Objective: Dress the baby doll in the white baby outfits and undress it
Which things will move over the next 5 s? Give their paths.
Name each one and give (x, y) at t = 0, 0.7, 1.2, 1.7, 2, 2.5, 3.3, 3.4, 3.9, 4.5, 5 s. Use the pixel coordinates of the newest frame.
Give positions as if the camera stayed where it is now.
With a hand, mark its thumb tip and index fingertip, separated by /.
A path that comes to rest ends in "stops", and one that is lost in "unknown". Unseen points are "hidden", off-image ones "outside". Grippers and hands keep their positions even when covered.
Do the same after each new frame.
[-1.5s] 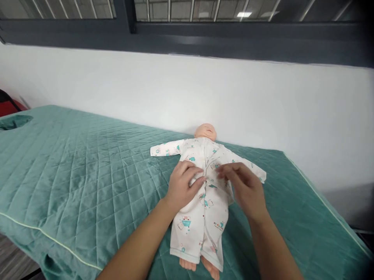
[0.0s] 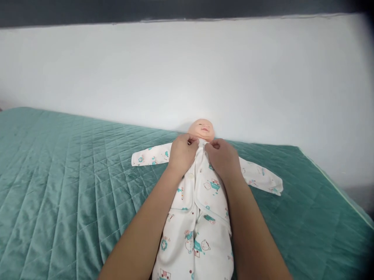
left hand: (197, 141)/(200, 142) (197, 139)/(198, 142) (199, 139)/(201, 140) (200, 140)/(199, 141) (199, 141)/(199, 143) (197, 141)/(201, 143) (197, 145)/(202, 139) (196, 145)/(203, 139) (201, 143)/(198, 147) (198, 149)/(197, 152) (193, 145)/(203, 143)
right hand: (208, 145)/(208, 148) (206, 141)/(204, 144) (206, 141)/(202, 141) (205, 143)/(201, 140) (203, 144)/(202, 143) (202, 145)/(202, 142) (203, 147)/(202, 143) (202, 147)/(202, 143) (203, 147)/(202, 143) (210, 151)/(205, 150) (208, 153)/(202, 148)

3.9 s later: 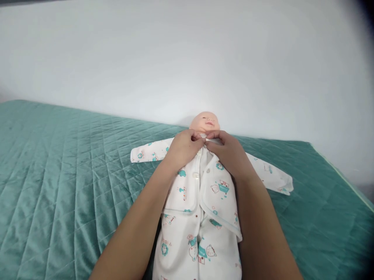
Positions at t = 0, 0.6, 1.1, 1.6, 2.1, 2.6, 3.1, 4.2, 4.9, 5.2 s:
left hand: (205, 138)/(202, 143) (203, 145)/(201, 149) (197, 140)/(208, 139) (193, 151)/(203, 148) (200, 154)/(202, 153) (199, 152)/(200, 154) (202, 153)/(203, 155) (200, 160)/(210, 153) (204, 158)/(209, 153) (201, 156)/(208, 154)
right hand: (207, 142)/(207, 138) (215, 147)/(210, 146) (213, 149)/(207, 144) (214, 148)/(207, 142) (205, 163)/(210, 158) (219, 162)/(219, 161) (218, 164)/(214, 156) (210, 170)/(207, 160) (209, 170)/(206, 155) (207, 169)/(210, 155)

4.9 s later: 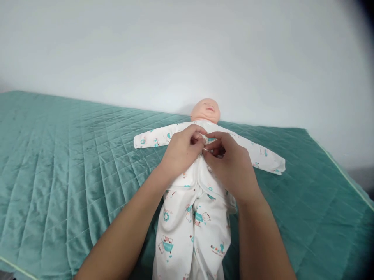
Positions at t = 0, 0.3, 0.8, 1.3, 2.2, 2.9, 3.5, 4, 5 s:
left hand: (203, 140)/(208, 136) (200, 138)/(207, 136) (201, 139)/(198, 150) (201, 161)/(197, 162) (206, 158)/(202, 160) (207, 159)/(204, 157) (202, 163)/(204, 156) (201, 165)/(203, 156) (199, 165)/(203, 164)
right hand: (207, 151)/(205, 138) (206, 150)/(209, 138) (203, 168)/(211, 165) (216, 162)/(218, 164) (209, 162)/(210, 159) (203, 166)/(207, 160) (201, 171)/(202, 161) (207, 164)/(207, 157) (208, 164)/(208, 161)

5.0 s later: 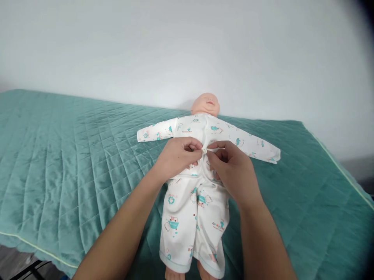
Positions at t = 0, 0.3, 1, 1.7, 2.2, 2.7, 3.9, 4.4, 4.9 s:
left hand: (201, 154)/(204, 152) (202, 152)/(205, 151) (202, 151)/(203, 145) (202, 152)/(204, 148) (199, 146)/(200, 150) (196, 143)/(199, 140) (201, 144)/(209, 127) (202, 143)/(209, 127) (206, 134)/(211, 120)
right hand: (209, 152)/(208, 150) (208, 153)/(208, 150) (206, 154)/(207, 149) (205, 153)/(207, 149) (214, 146)/(214, 147) (213, 149)/(212, 143) (205, 147)/(206, 132) stops

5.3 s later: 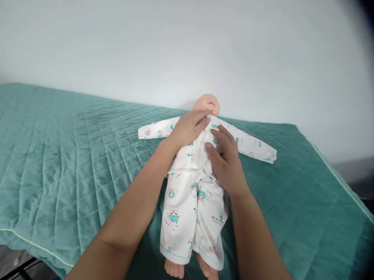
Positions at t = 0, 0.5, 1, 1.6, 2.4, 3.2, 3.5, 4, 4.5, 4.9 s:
white printed baby shirt: (202, 141) (202, 141) (199, 140) (203, 143) (202, 143) (202, 143) (199, 153) stops
white printed baby pants: (195, 213) (195, 213) (195, 213) (195, 213) (195, 213) (195, 213) (195, 213) (195, 213) (194, 208) (193, 222)
left hand: (210, 118)/(215, 112) (193, 123)/(197, 118) (147, 138)/(143, 126) (141, 131)/(142, 122) (135, 135)/(138, 123) (138, 138)/(137, 128) (141, 149)/(138, 138) (140, 150)/(140, 141) stops
right hand: (209, 144)/(210, 130) (208, 145)/(210, 131) (207, 194)/(208, 168) (262, 163)/(270, 152) (257, 150)/(274, 136) (255, 157)/(269, 144) (222, 237)/(227, 216) (181, 270)/(181, 257) (187, 263)/(184, 268) outside

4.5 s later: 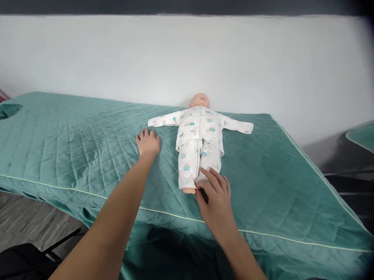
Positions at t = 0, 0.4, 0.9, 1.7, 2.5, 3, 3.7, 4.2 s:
right hand: (198, 189)/(197, 190) (203, 192)/(204, 193) (205, 194)/(202, 189) (218, 185)/(218, 187) (216, 189)/(217, 179) (215, 196)/(211, 188) (200, 193)/(198, 188) (199, 192)/(194, 192)

